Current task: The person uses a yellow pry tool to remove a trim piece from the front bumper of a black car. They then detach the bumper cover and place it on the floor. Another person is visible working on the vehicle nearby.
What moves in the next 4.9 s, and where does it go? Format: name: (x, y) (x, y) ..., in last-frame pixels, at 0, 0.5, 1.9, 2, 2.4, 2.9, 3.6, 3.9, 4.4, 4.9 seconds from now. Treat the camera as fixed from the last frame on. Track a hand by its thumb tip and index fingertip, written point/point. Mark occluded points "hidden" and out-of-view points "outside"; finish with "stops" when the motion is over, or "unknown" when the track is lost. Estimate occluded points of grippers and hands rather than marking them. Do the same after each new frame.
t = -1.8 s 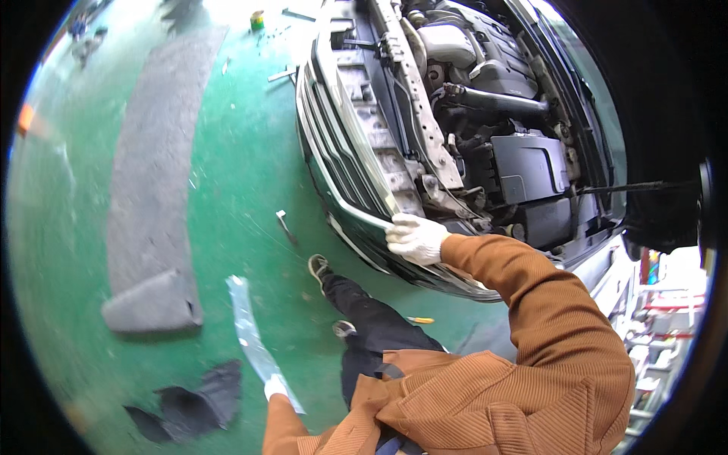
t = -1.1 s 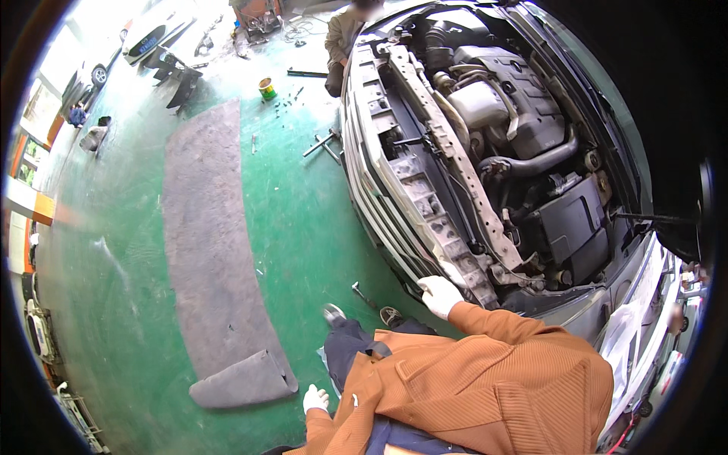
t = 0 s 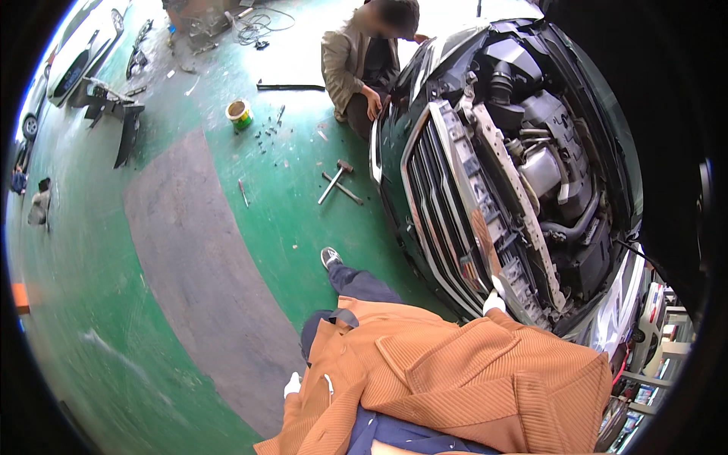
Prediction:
left hand: (292, 369)/(299, 375) (215, 252)/(221, 259) (160, 156)/(162, 165) (162, 136)/(165, 145) (157, 141)/(157, 150) (175, 142)/(176, 150) (173, 141)/(173, 148) (190, 142)/(188, 148) (214, 143)/(211, 146) (272, 156)/(267, 157)
right hand: (487, 288)/(486, 299) (429, 239)/(423, 248) (278, 208)/(269, 213) (255, 246)/(246, 249) (202, 264)/(197, 267) (220, 277)/(216, 277) (227, 282)/(226, 281) (226, 303)/(226, 301) (210, 303)/(208, 300) (233, 321)/(231, 317)

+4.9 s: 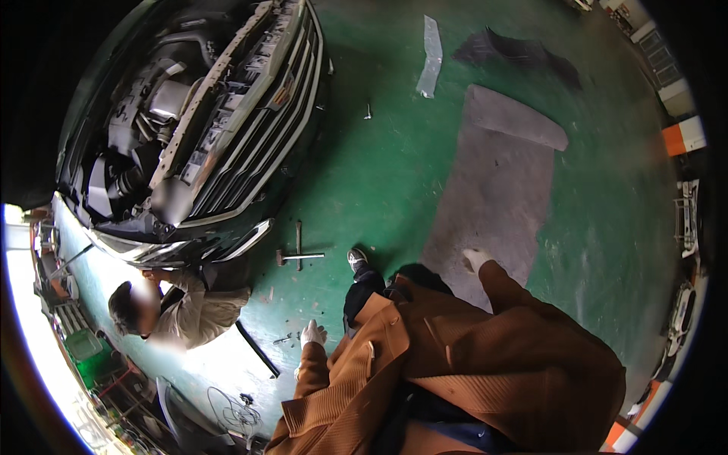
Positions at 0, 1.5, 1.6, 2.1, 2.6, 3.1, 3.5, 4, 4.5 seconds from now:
left hand: (310, 318)/(315, 322) (322, 292)/(326, 299) (326, 294)/(330, 302) (340, 279)/(342, 283) (391, 358)/(398, 357) (416, 345)/(423, 339) (436, 371)/(442, 366) (422, 368)/(430, 363) (430, 391)/(440, 386)
right hand: (465, 251)/(463, 255) (462, 201)/(460, 207) (465, 205)/(464, 211) (479, 179)/(478, 181) (492, 241)/(489, 237) (455, 201)/(459, 200) (456, 225)/(458, 227) (471, 220)/(472, 222) (508, 282)/(506, 279)

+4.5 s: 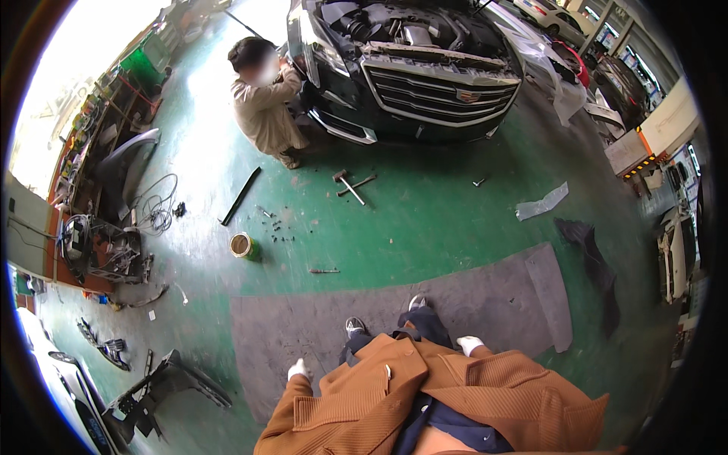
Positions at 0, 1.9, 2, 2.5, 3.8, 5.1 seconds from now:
left hand: (299, 355)/(308, 365) (336, 367)/(336, 374) (338, 367)/(337, 375) (336, 347)/(336, 355) (331, 372)/(330, 377) (305, 329)/(308, 335)
right hand: (458, 342)/(456, 341) (464, 391)/(464, 393) (465, 394)/(465, 395) (462, 378)/(458, 380) (461, 390)/(466, 392) (457, 342)/(453, 345)

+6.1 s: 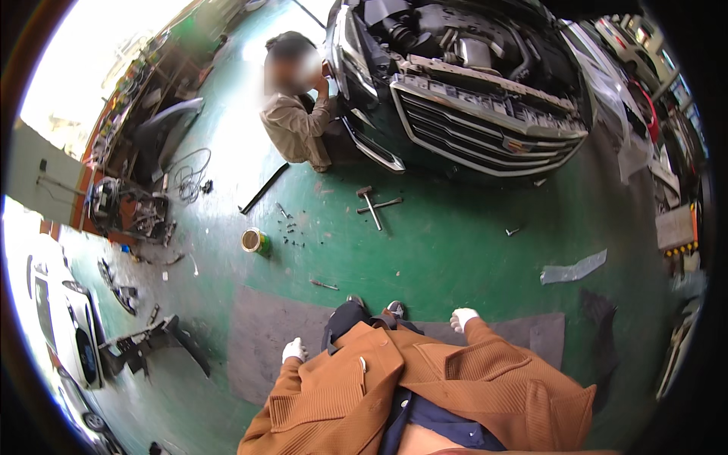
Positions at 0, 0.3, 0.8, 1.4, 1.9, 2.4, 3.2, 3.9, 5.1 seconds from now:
left hand: (298, 334)/(304, 341) (313, 320)/(312, 331) (307, 230)/(311, 236) (332, 277)/(338, 283) (358, 172)/(360, 180) (363, 116)/(357, 126) (356, 118)/(352, 123) (323, 139)/(325, 146) (334, 65)/(336, 64)
right hand: (453, 312)/(457, 314) (455, 309)/(459, 311) (458, 245)/(460, 246) (408, 90)/(407, 92) (390, 73)/(387, 57) (398, 64)/(394, 52) (393, 69)/(394, 56) (393, 74)/(394, 61) (349, 14)/(349, 13)

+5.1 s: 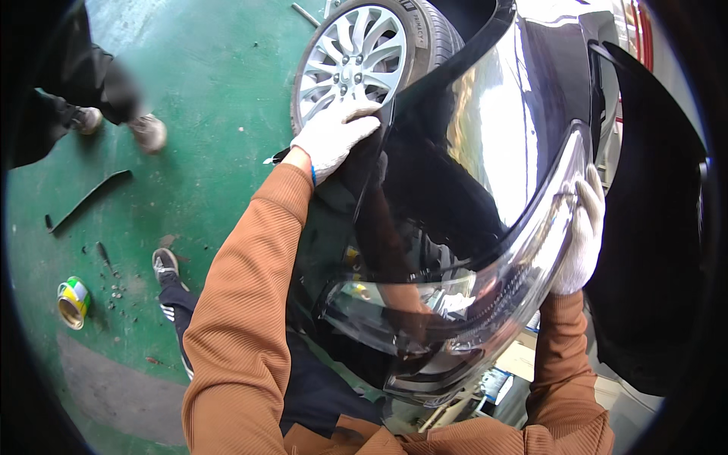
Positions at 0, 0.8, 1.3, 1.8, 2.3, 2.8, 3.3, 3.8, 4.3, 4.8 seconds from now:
black front bumper cover: (324, 233) (324, 233) (324, 233) (336, 237) (334, 241) (337, 239) (327, 232) (332, 224) (329, 216) (318, 215)
left hand: (370, 126)/(372, 113) (264, 248)/(258, 241) (293, 307)/(286, 293) (298, 303)/(280, 286) (264, 310)/(248, 294) (305, 287)/(284, 268) (294, 254)/(271, 232) (328, 190)/(305, 162) (316, 183)/(290, 152) (284, 182)/(246, 160)
right hand: (583, 212)/(579, 179) (592, 222)/(591, 194) (601, 215)/(604, 176) (605, 215)/(605, 178) (606, 216)/(607, 180) (552, 204)/(542, 170) (350, 158)/(355, 126) (367, 143)/(361, 116) (367, 145)/(358, 118) (371, 140)/(363, 118)

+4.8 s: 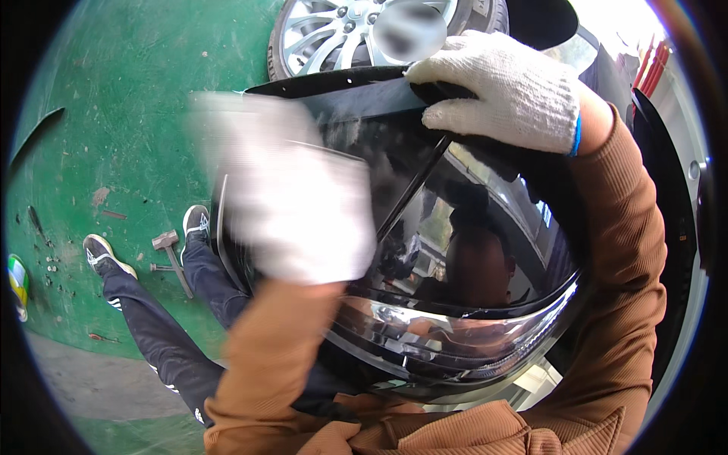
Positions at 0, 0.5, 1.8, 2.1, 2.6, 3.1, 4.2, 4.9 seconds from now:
black front bumper cover: (318, 188) (333, 186) (340, 187) (356, 172) (364, 160) (365, 149) (333, 182) (318, 190)
left hand: (296, 138)/(237, 89) (332, 122)/(304, 70) (309, 156)/(281, 92) (298, 157)/(254, 104) (361, 84)/(345, 30) (431, 19)/outside (355, 155)/(325, 98) (346, 260)/(312, 160)
right hand: (442, 112)/(431, 76) (592, 109)/(588, 78) (571, 150)/(573, 121) (564, 152)/(572, 120) (593, 164)/(600, 128) (624, 134)/(615, 103) (622, 114)/(606, 87) (620, 111)/(605, 91)

